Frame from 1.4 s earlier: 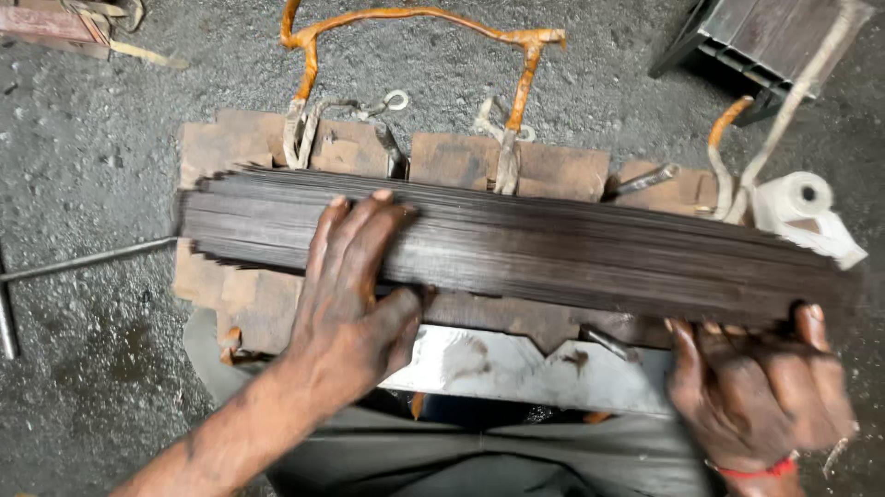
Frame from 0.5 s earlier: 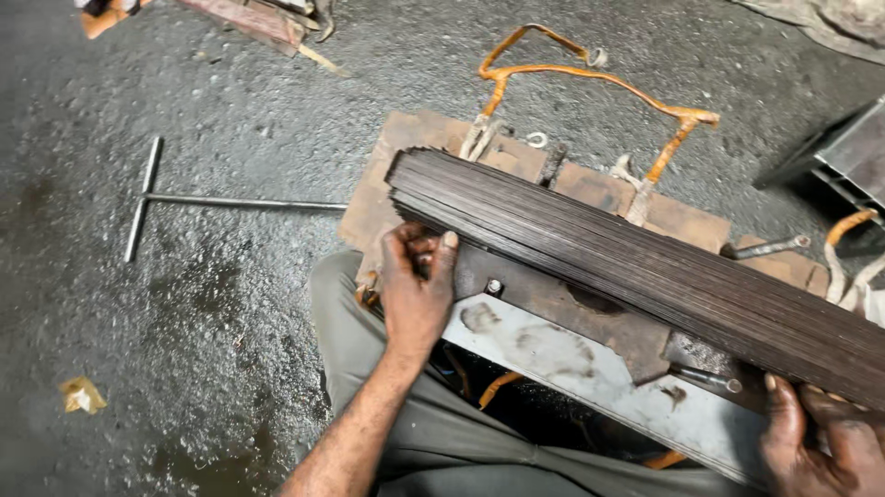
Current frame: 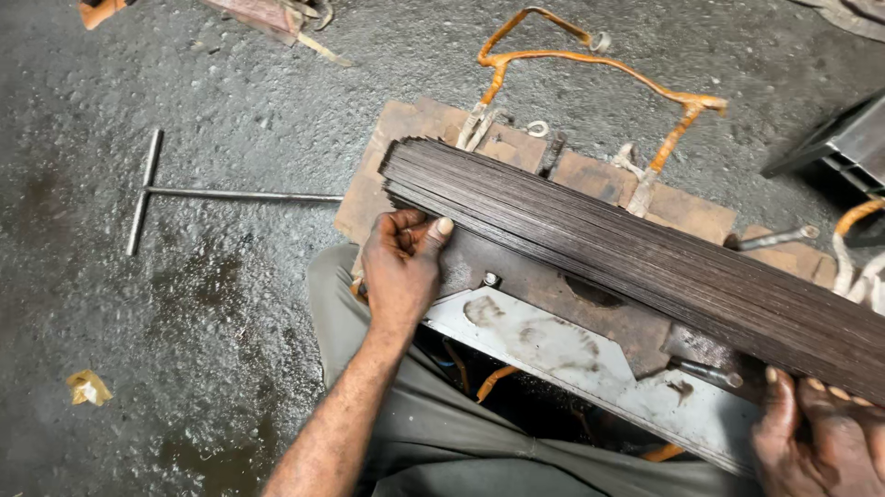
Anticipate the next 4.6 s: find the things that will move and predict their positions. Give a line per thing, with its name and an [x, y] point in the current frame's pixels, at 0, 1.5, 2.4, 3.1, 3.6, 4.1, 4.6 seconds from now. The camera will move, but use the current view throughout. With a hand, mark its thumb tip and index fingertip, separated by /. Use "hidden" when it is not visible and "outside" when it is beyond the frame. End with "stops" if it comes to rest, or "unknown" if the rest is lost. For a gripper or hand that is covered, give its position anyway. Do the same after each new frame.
thin notched steel lamination sheet: [622, 396] [609, 344] [594, 282] [568, 259] [561, 257] [563, 258] [572, 268]
left hand: [446, 225]/[421, 221] [439, 295]/[447, 275] [414, 255]/[365, 217] [411, 231]/[379, 230] [411, 228]/[388, 245] [412, 231]/[391, 248] [414, 239]/[392, 249]
right hand: [796, 408]/[808, 391] [845, 454]/[872, 431] [464, 246]/[469, 228] [446, 243]/[451, 217] [444, 234]/[442, 215] [449, 235]/[446, 211] [442, 238]/[432, 203]

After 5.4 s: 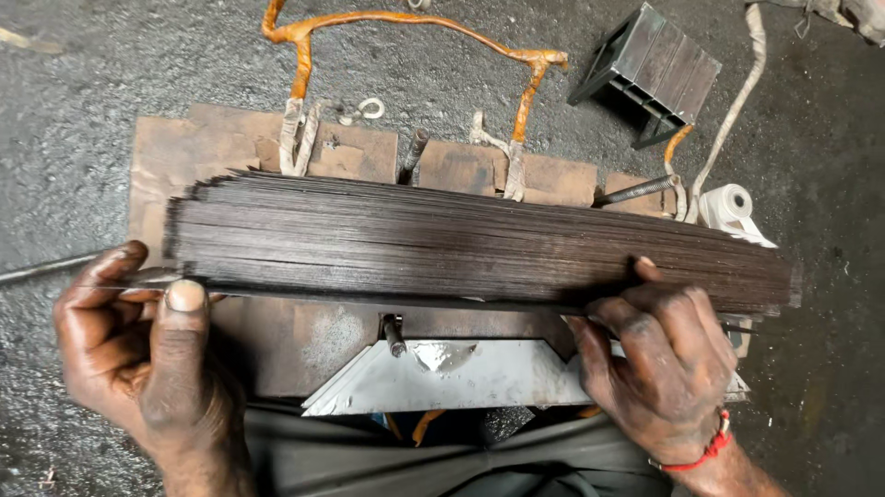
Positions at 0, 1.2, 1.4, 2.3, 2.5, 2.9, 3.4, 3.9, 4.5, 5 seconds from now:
thin notched steel lamination sheet: [470, 304] [460, 301] [478, 298] [528, 306] [529, 307] hidden hidden hidden hidden hidden
thin notched steel lamination sheet: [553, 382] [553, 382] [553, 382] [553, 382] [553, 382] [553, 382] [535, 375] [554, 410] [589, 321] [509, 318]
left hand: [187, 286]/[137, 264] [259, 298]/[136, 289] [257, 293]/[146, 299] [342, 311]/[323, 302] [332, 306]/[316, 313] [399, 368]/[387, 349] [460, 405]/[492, 326] [484, 438]/[508, 366] [574, 380]/[587, 338] [671, 365]/[686, 323]
right hand: [580, 317]/[602, 314] [566, 312]/[580, 303] [609, 320]/[642, 310] [669, 336]/[660, 322] [667, 331]/[660, 316] [579, 417]/[585, 367] [570, 407]/[557, 353] [605, 440]/[591, 382] [680, 355]/[699, 345] [686, 331]/[713, 324]

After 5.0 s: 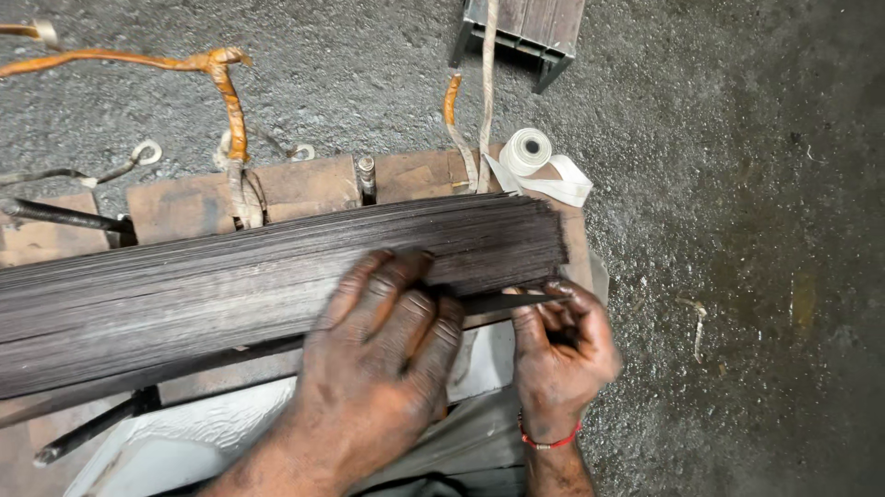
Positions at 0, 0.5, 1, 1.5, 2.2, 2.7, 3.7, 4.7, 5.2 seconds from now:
thin notched steel lamination sheet: [263, 352] [282, 371] [277, 369] [273, 343] [275, 345] [334, 326] [357, 322] [346, 314] [357, 319]
left hand: [442, 358]/[450, 306] [491, 396]/[489, 346] [490, 386]/[484, 346] [474, 349]/[488, 280] [496, 350]/[510, 271] [226, 381]/[219, 351] [194, 368]/[183, 368] [140, 447]/[123, 384] [155, 431]/[132, 402]
right hand: [524, 296]/[549, 280] [516, 314]/[552, 296] [518, 303]/[553, 288] [519, 293]/[548, 282] [535, 299]/[563, 295] [537, 294]/[551, 296] [520, 304]/[523, 303] [497, 293]/[510, 284] [491, 302]/[504, 295]

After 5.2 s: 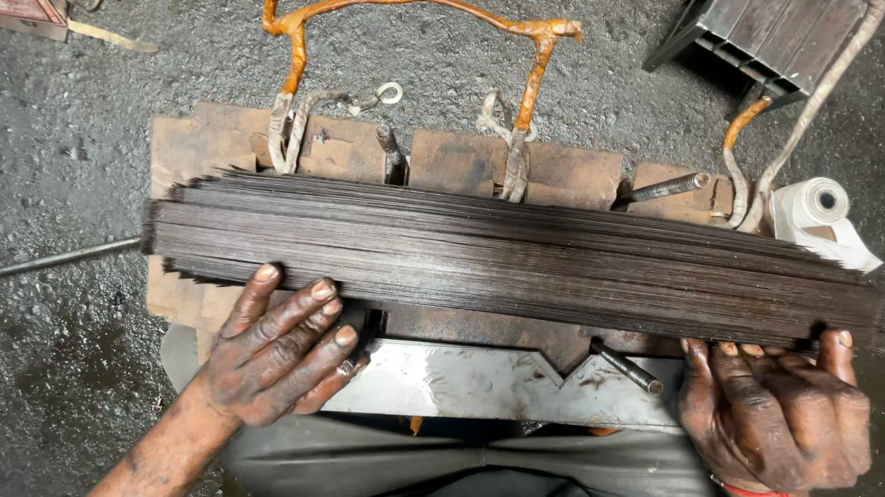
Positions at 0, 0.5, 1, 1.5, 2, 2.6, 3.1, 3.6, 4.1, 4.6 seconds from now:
thin notched steel lamination sheet: [560, 322] [538, 304] [533, 307] hidden hidden hidden hidden hidden hidden hidden
thin notched steel lamination sheet: [560, 400] [560, 400] [560, 400] [560, 400] [554, 397] [508, 411] [472, 363] [428, 312] [414, 302] [398, 299]
left hand: [351, 356]/[350, 326] [377, 359]/[355, 293] [413, 351]/[355, 298] [400, 368]/[357, 313] [507, 411]/[556, 370] [280, 446]/[280, 412] [281, 338]/[259, 329] [273, 284]/[184, 262] [266, 281]/[183, 271] [267, 275]/[194, 260]
right hand: [699, 351]/[725, 351] [676, 331]/[702, 324] [654, 326]/[698, 342] [590, 406]/[572, 330] [589, 424]/[583, 363] [756, 432]/[751, 404] [408, 361]/[413, 321] [301, 292]/[300, 276] [277, 286]/[266, 263] [257, 275]/[244, 257]

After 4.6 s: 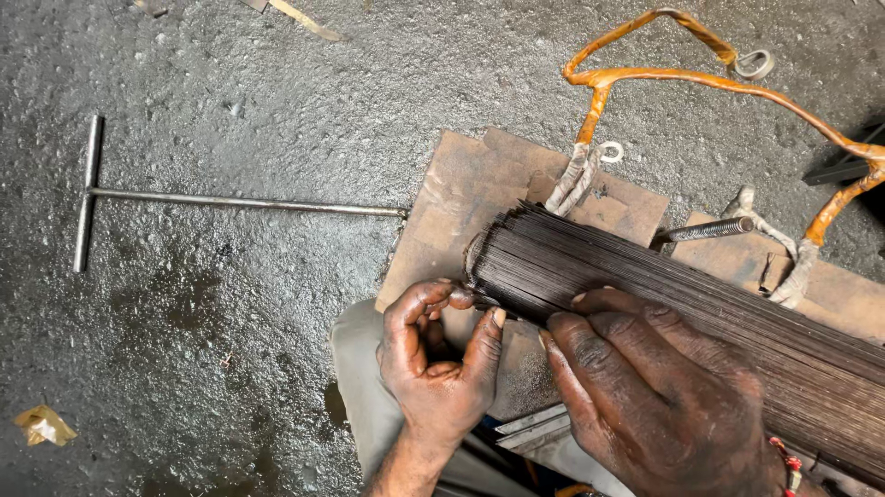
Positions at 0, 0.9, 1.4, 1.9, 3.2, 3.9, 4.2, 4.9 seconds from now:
thin notched steel lamination sheet: [767, 433] [769, 443] [723, 425] [726, 427] [768, 435] [759, 428] [750, 413] hidden
left hand: [496, 317]/[442, 284] [488, 311]/[424, 266] [433, 287]/[426, 290] [480, 311]/[412, 287] [529, 345]/[534, 335] [546, 336]/[534, 348] [570, 354]/[544, 347] outside/[725, 456]
right hand: [556, 337]/[562, 320] [553, 350]/[544, 314] outside [873, 489]/outside outside outside outside outside/[772, 495]

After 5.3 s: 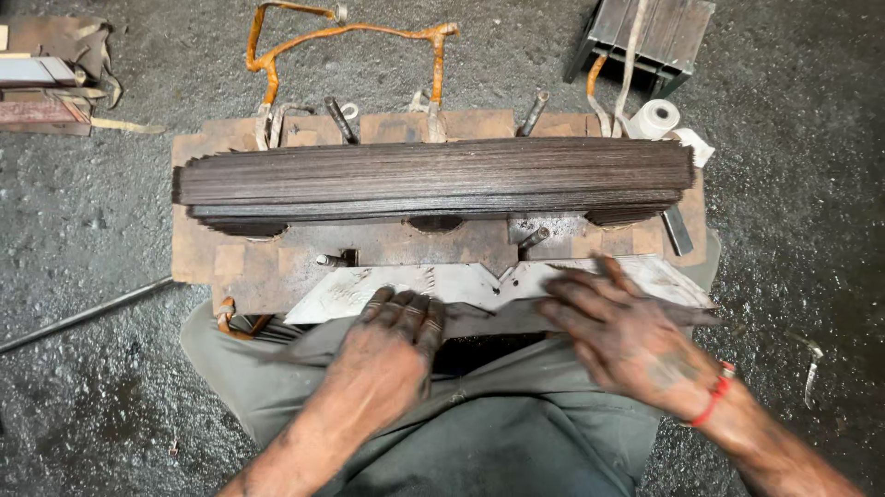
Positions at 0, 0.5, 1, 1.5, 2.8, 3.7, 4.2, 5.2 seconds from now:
thin notched steel lamination sheet: [498, 318] [494, 243] [432, 227] [434, 243] [499, 225] [494, 229] [490, 224] hidden
left hand: [416, 343]/[437, 297] [404, 262]/[425, 218] [572, 246]/[592, 204] [625, 248]/[634, 210] [425, 249]/[433, 220] [385, 235]/[396, 217] [379, 268]/[394, 227] [414, 245]/[397, 230]
right hand: [582, 345]/[548, 307] [670, 251]/[679, 242] [635, 240]/[681, 227] [650, 255]/[676, 239] [676, 228]/[688, 218] [643, 238]/[642, 235] [647, 233]/[638, 223] [532, 316]/[505, 263]

